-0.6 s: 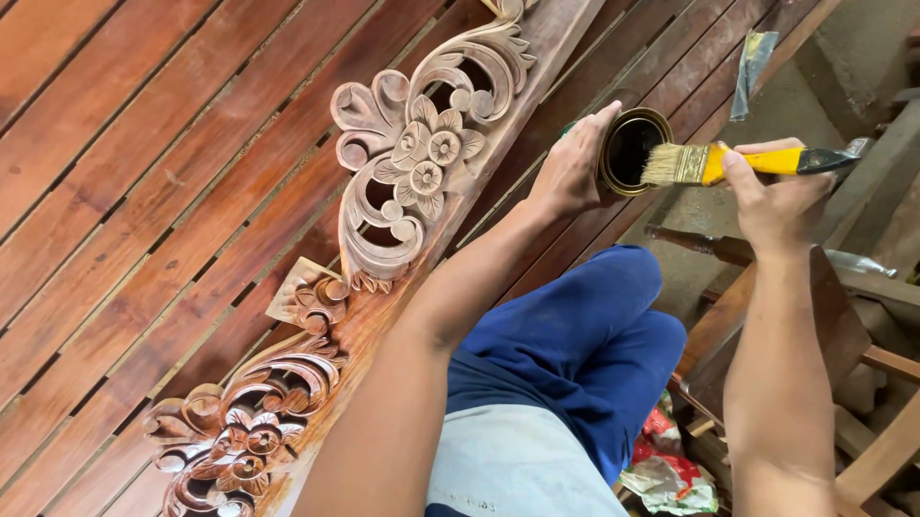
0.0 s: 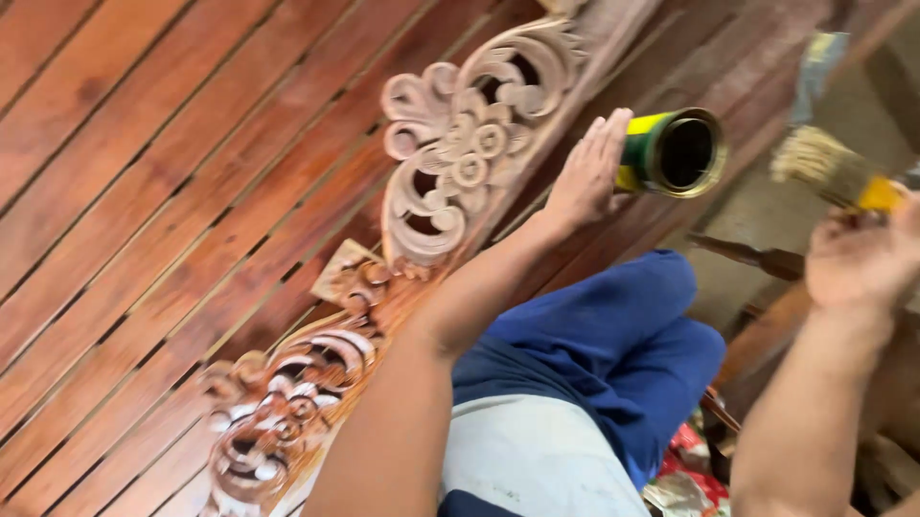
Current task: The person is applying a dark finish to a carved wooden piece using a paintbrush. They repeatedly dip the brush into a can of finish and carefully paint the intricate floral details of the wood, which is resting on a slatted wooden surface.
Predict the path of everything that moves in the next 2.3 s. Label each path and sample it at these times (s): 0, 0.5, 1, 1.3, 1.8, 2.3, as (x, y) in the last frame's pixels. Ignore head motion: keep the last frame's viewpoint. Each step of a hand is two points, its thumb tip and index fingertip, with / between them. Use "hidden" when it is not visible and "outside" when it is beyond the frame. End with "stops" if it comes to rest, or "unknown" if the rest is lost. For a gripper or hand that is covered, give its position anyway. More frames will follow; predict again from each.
yellow-handled paintbrush: (862, 184) (590, 159) (456, 88) (461, 71) (534, 32) (480, 53)
left hand: (632, 201)/(622, 116) (223, 113)/(154, 131) (216, 104)/(147, 115) stops
right hand: (900, 195)/(886, 190) (576, 163)/(585, 148) (433, 93)/(442, 80) (440, 70)/(449, 61) (524, 27)/(536, 20) (451, 57)/(464, 47)

